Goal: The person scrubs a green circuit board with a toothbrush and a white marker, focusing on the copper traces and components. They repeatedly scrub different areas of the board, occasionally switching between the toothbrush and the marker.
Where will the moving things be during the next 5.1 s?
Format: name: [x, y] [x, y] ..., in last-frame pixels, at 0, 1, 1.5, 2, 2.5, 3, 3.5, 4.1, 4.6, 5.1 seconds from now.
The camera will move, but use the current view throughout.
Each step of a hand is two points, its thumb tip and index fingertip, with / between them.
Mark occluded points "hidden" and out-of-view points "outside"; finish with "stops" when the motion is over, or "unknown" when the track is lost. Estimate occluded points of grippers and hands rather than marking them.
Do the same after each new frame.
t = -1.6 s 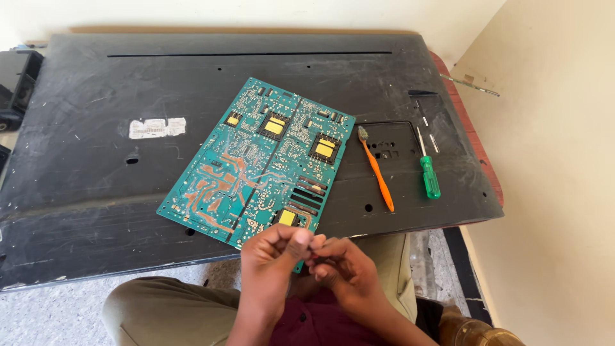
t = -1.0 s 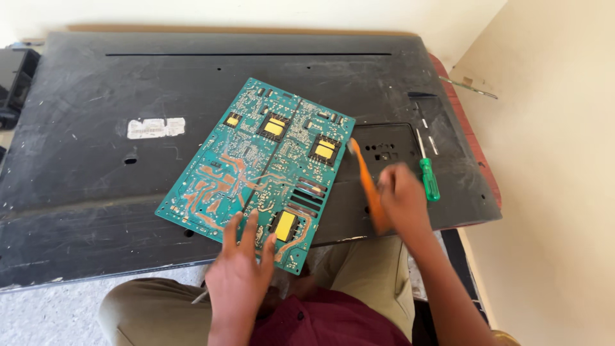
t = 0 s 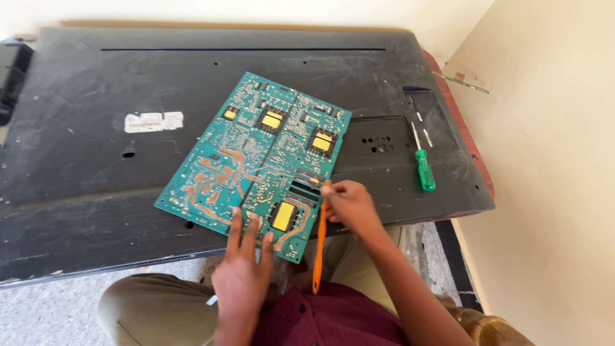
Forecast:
orange toothbrush: [321, 236] [326, 227] [323, 234] [311, 211] [324, 216] [346, 201] [338, 186] [337, 161] [288, 166] [241, 172]
thin red-and-black tool with white metal tips: [212, 300] [208, 281] [209, 284] hidden hidden hidden hidden hidden hidden [212, 315]
left hand: [270, 236]/[257, 219] [268, 225]/[256, 209] [266, 225]/[254, 209] [268, 233]/[246, 208] [272, 233]/[249, 207] [268, 233]/[247, 208] [267, 234]/[245, 208] [265, 235]/[244, 210] [265, 235]/[233, 209] [268, 236]/[213, 222]
right hand: [324, 188]/[325, 193] [344, 244]/[305, 218] [339, 243]/[308, 230] [310, 219]/[288, 198] [334, 227]/[316, 231] [351, 208]/[332, 195] [352, 202]/[325, 184] [338, 162]/[335, 163] [296, 176]/[287, 176] [251, 181]/[241, 180]

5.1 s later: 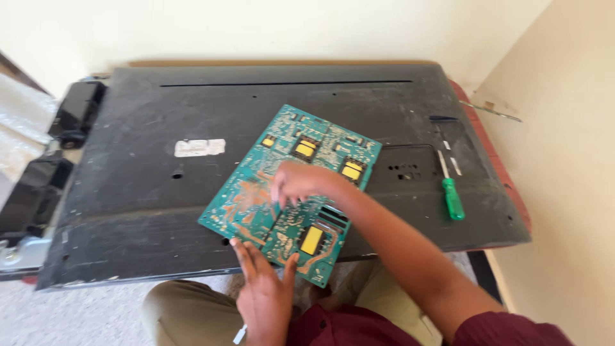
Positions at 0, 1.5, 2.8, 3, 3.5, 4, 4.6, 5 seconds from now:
orange toothbrush: [272, 194] [373, 190] [395, 183] stops
thin red-and-black tool with white metal tips: [242, 332] hidden [332, 200] [334, 200] [333, 203] [331, 199] [329, 198] [335, 199]
left hand: [296, 257]/[245, 242] [284, 255]/[249, 245] [292, 217]/[264, 181] [290, 217]/[262, 182] [291, 216]/[263, 179] stops
right hand: [281, 203]/[272, 202] [364, 190]/[368, 195] [318, 206]/[322, 199] [318, 204]/[325, 199] [322, 202]/[329, 201] [320, 204]/[319, 195] [320, 203]/[315, 196] [322, 201]/[321, 196]

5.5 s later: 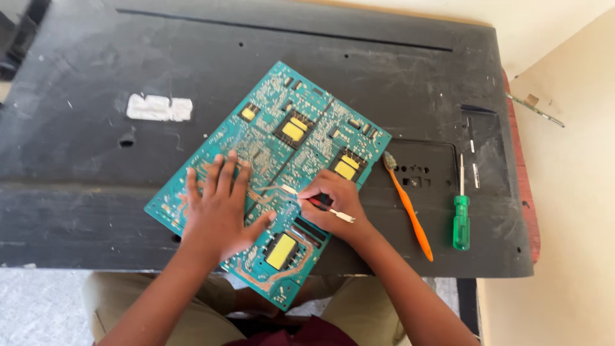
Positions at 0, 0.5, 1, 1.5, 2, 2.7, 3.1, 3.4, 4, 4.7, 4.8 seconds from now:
green circuit board: [275, 181] [274, 183] [275, 185] [272, 182] [270, 182] [268, 188] [271, 185] [273, 186] [275, 188] [276, 196] [276, 196]
thin red-and-black tool with white metal tips: [318, 204] [320, 206] [323, 201] [310, 172] [306, 170] [299, 171] [283, 167] [260, 160] [256, 171] [219, 227] [222, 233]
left hand: [274, 214]/[247, 163] [272, 215]/[244, 162] [273, 214]/[244, 161] [274, 215]/[244, 162] [272, 213]/[243, 163] [271, 213]/[242, 161] [272, 213]/[243, 161] [272, 212]/[243, 162] [271, 216]/[243, 163] [232, 225]/[237, 212] [232, 228]/[232, 213]
right hand: [307, 208]/[306, 198] [310, 205]/[312, 199] [304, 201]/[305, 198] [294, 190]/[293, 183] [290, 186]/[291, 181] [284, 186]/[286, 180] [272, 188]/[276, 176] [259, 184]/[263, 177] [257, 191]/[254, 187] [285, 214]/[285, 200] [303, 208]/[307, 194]

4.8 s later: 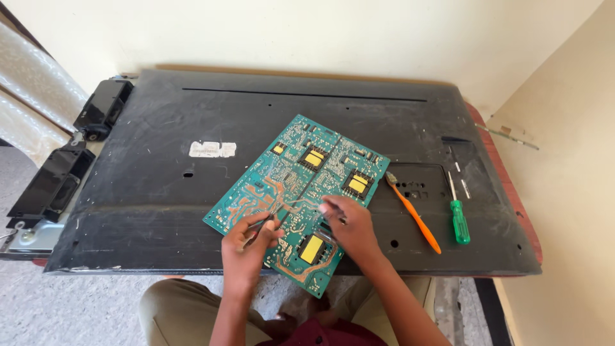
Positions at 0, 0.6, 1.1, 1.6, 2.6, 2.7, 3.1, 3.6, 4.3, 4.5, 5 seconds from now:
green circuit board: [301, 200] [300, 195] [301, 197] [319, 212] [320, 203] [318, 201] [315, 198] [316, 195] stops
thin red-and-black tool with white metal tips: [261, 231] [257, 231] [237, 231] [256, 285] [277, 286] [276, 289] [282, 269] [287, 260] [285, 266] [278, 268] [271, 248]
left hand: [269, 225]/[268, 216] [263, 223]/[259, 206] [242, 218]/[228, 207] [263, 261]/[247, 247] [286, 277]/[280, 264] [286, 277]/[280, 263] [287, 258]/[285, 248] [291, 249]/[292, 241] [288, 254]/[292, 244] [285, 253]/[291, 249] [287, 238]/[281, 230]
right hand: [322, 208]/[324, 199] [333, 210]/[328, 200] [327, 204]/[349, 176] [393, 280]/[388, 280] [384, 282]/[387, 260] [381, 272]/[388, 250] [388, 236]/[390, 223] [349, 227]/[362, 204] stops

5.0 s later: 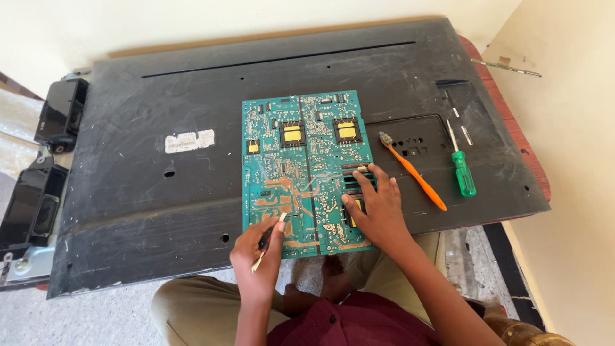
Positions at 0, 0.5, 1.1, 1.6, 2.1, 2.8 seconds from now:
thin red-and-black tool with white metal tips: [267, 241] [257, 223] [259, 219] [252, 219] [254, 243] [276, 277]
left hand: [282, 228]/[275, 221] [271, 213]/[271, 212] [275, 211]/[277, 211] [269, 212]/[270, 210] [266, 233]/[265, 230] [277, 261]/[276, 248]

